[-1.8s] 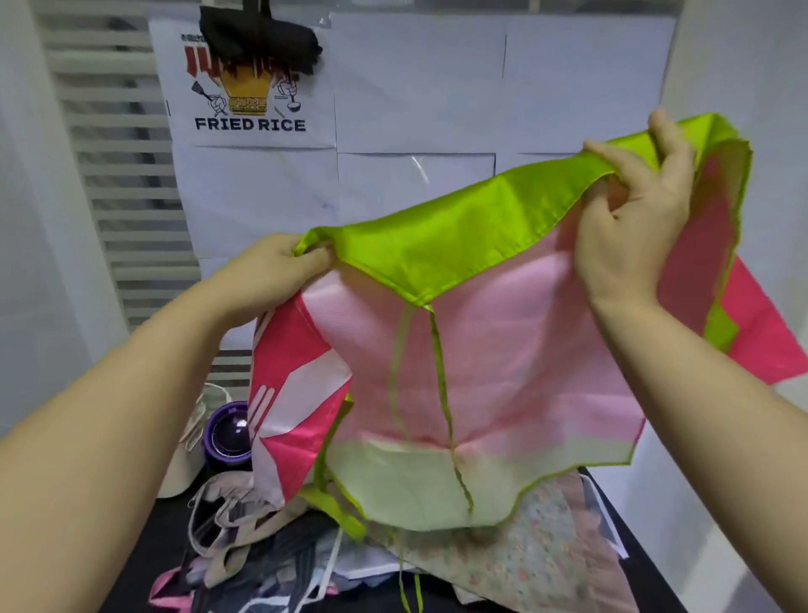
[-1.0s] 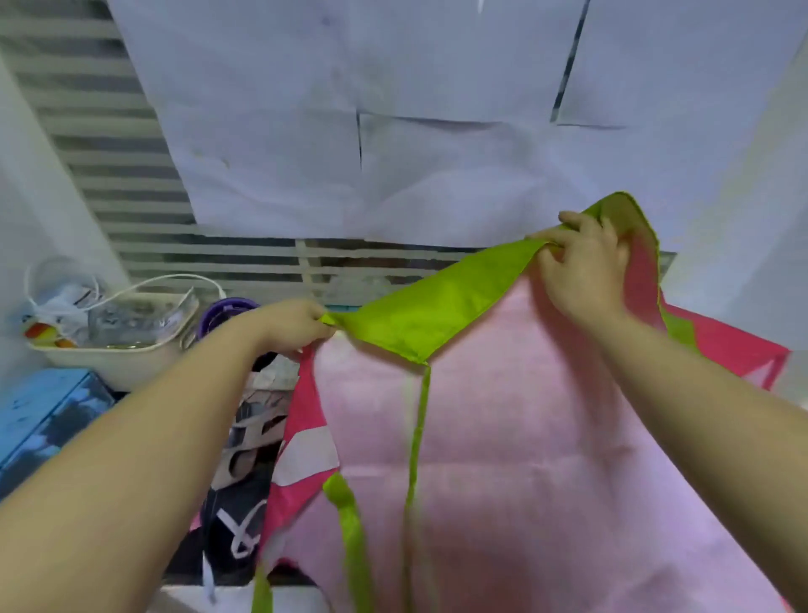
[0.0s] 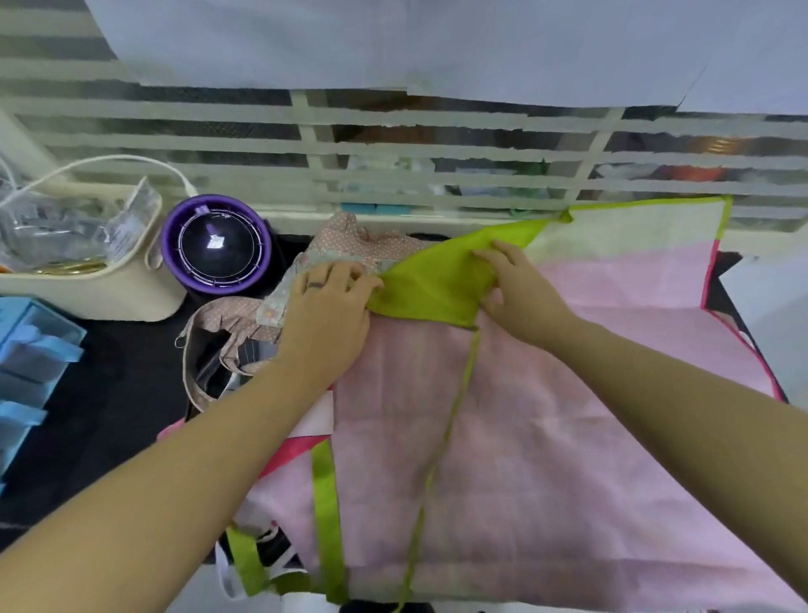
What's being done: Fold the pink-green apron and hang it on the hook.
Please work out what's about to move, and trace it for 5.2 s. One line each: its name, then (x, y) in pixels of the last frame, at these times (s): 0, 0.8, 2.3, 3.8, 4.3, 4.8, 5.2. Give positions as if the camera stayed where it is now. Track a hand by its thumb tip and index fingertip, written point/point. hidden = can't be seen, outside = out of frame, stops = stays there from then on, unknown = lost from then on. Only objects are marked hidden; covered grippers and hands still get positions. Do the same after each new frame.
pink and green apron: (511, 430) (548, 429) (484, 400) (452, 383) (448, 397) (449, 396) (457, 389)
left hand: (359, 306)/(368, 290) (415, 251)/(417, 265) (351, 228)/(360, 241) (231, 288)/(172, 255) (262, 356)/(226, 305) (265, 353)/(225, 317) (171, 328)/(186, 322)
right hand: (484, 299)/(473, 250) (523, 316)/(556, 319) (599, 340)/(613, 330) (682, 459)/(739, 422) (700, 480)/(728, 442) (689, 482)/(726, 465) (378, 367)/(373, 317)

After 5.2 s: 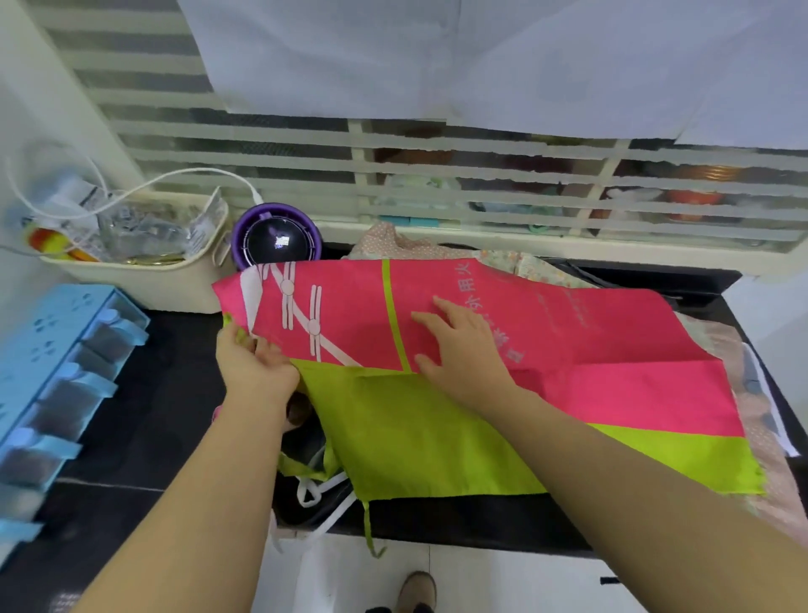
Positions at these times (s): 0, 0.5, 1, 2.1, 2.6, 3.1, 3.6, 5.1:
pink and green apron: (486, 373) (481, 368) (466, 371) (521, 89) (485, 294) (462, 312) (451, 290) (457, 317)
left hand: (245, 310)/(258, 305) (227, 309)/(219, 297) (346, 261)/(355, 219) outside (334, 302)/(319, 308) (324, 282)/(321, 290) (332, 229)/(349, 212) (258, 306)/(260, 318)
right hand: (417, 351)/(413, 309) (409, 358)/(405, 318) (457, 279)/(445, 258) outside (640, 324)/(640, 330) (653, 294)/(655, 307) (611, 245)/(598, 243) (490, 383)/(491, 341)

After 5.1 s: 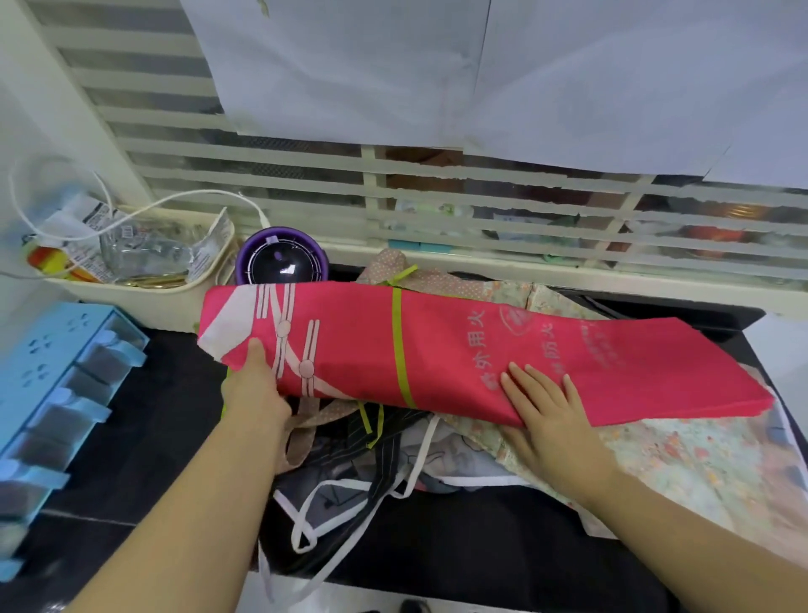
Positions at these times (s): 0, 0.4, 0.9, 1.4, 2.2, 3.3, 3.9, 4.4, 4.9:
pink and green apron: (467, 354) (473, 360) (475, 378) (483, 390) (538, 275) (505, 365) (495, 374) (488, 370) (485, 370)
left hand: (259, 336)/(261, 347) (411, 300)/(412, 266) (455, 334)/(444, 332) (462, 341)/(452, 330) (450, 215)/(420, 224) (383, 408)/(409, 361) (358, 261)/(327, 297) (535, 293)/(521, 326) (504, 316)/(502, 308)
right hand: (500, 425)/(501, 379) (517, 334)/(489, 296) (609, 372)/(606, 361) (650, 369)/(622, 356) (684, 248)/(675, 250) (464, 397)/(446, 346) (425, 424)/(404, 374) (442, 382)/(445, 359) (505, 354)/(504, 344)

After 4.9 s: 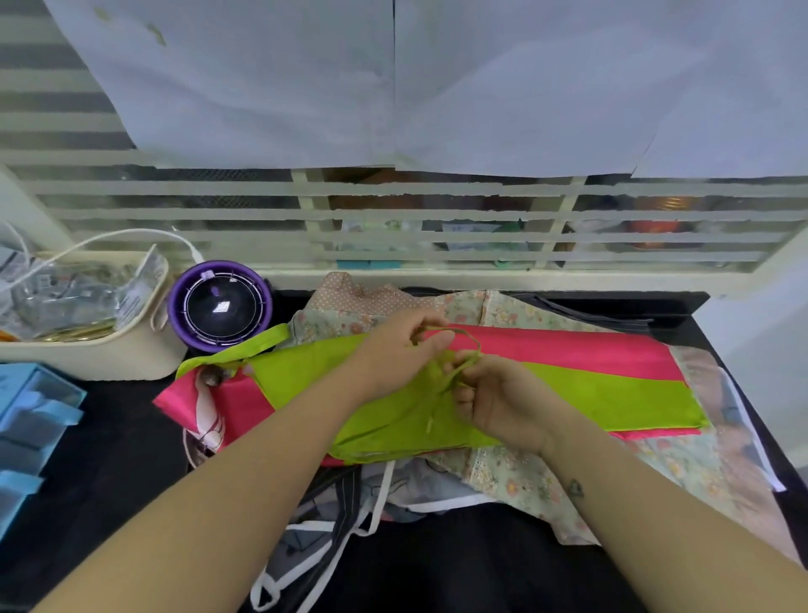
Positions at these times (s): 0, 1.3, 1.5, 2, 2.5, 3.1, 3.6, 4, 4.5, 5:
pink and green apron: (436, 392) (436, 390) (434, 394) (432, 390) (426, 393) (433, 390) (433, 391) (438, 391) (421, 397) (420, 400)
left hand: (450, 333)/(450, 323) (424, 410)/(430, 415) (432, 412)/(436, 431) (429, 414)/(419, 438) (386, 405)/(368, 427) (400, 467)/(386, 410) (388, 422)/(377, 436) (359, 409)/(352, 395) (166, 404)/(172, 404) (133, 425)/(106, 408)
right hand: (452, 374)/(451, 363) (447, 505)/(454, 508) (428, 437)/(423, 405) (447, 389)/(486, 386) (524, 314)/(548, 347) (534, 365)/(554, 376) (526, 349)/(536, 348) (389, 427)/(387, 388) (369, 409)/(376, 377) (371, 414)/(382, 387)

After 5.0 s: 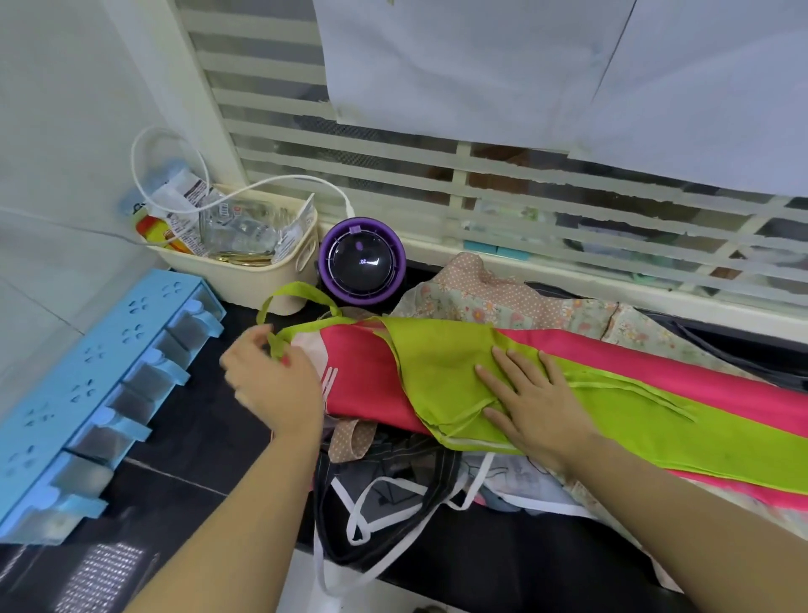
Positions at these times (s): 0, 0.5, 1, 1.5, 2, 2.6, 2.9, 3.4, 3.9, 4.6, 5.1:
pink and green apron: (543, 396) (548, 389) (544, 381) (542, 386) (527, 384) (550, 391) (577, 397) (549, 379) (489, 380) (486, 371) (488, 371)
left hand: (282, 349)/(264, 328) (492, 438)/(512, 412) (464, 395)/(490, 386) (479, 430)/(521, 382) (552, 430)/(597, 408) (639, 415)/(608, 402) (647, 415)/(631, 385) (660, 415)/(666, 367) (441, 382)/(450, 374) (506, 451)/(522, 436) (531, 438)/(539, 433)
right hand: (484, 396)/(490, 374) (539, 444)/(538, 392) (601, 399)/(591, 391) (619, 413)/(621, 408) (751, 459)/(768, 464) (774, 423)/(789, 418) outside (710, 373)/(706, 381) (554, 437)/(561, 421) (584, 384)/(588, 396) (610, 375)/(625, 399)

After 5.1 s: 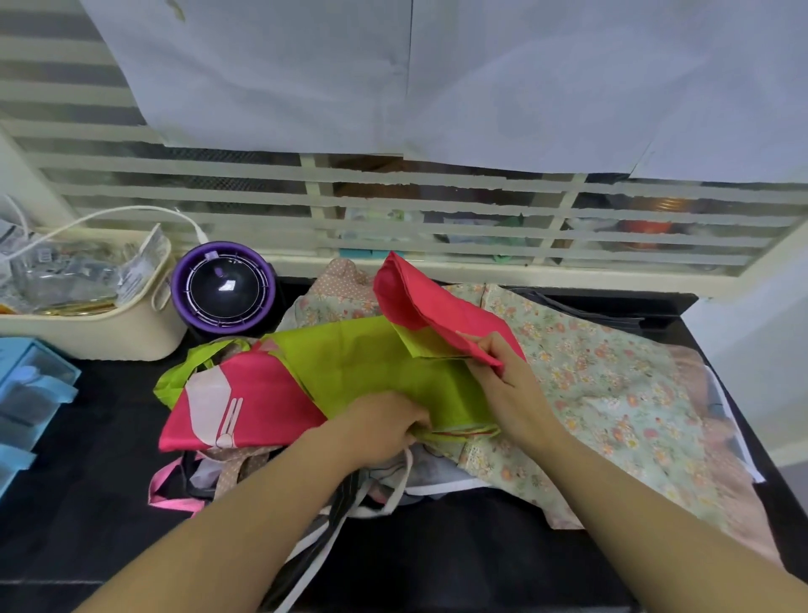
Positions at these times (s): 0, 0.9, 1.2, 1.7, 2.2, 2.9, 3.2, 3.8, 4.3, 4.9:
pink and green apron: (366, 373) (359, 375) (357, 380) (356, 385) (358, 378) (355, 380) (356, 386) (356, 385) (347, 389) (384, 386)
left hand: (419, 427)/(429, 420) (399, 389)/(378, 356) (333, 391)/(335, 374) (397, 464)/(400, 376) (386, 420)/(389, 390) (371, 411)/(342, 343) (353, 403)/(327, 332) (353, 377)/(361, 347) (394, 396)/(392, 344) (458, 384)/(449, 313)
right hand: (468, 353)/(479, 371) (433, 385)/(430, 381) (416, 418)/(420, 404) (402, 439)/(412, 404) (409, 421)/(413, 391) (393, 398)/(387, 379) (406, 429)/(381, 399) (372, 437)/(372, 397) (476, 362)/(503, 339) (496, 342)/(486, 327)

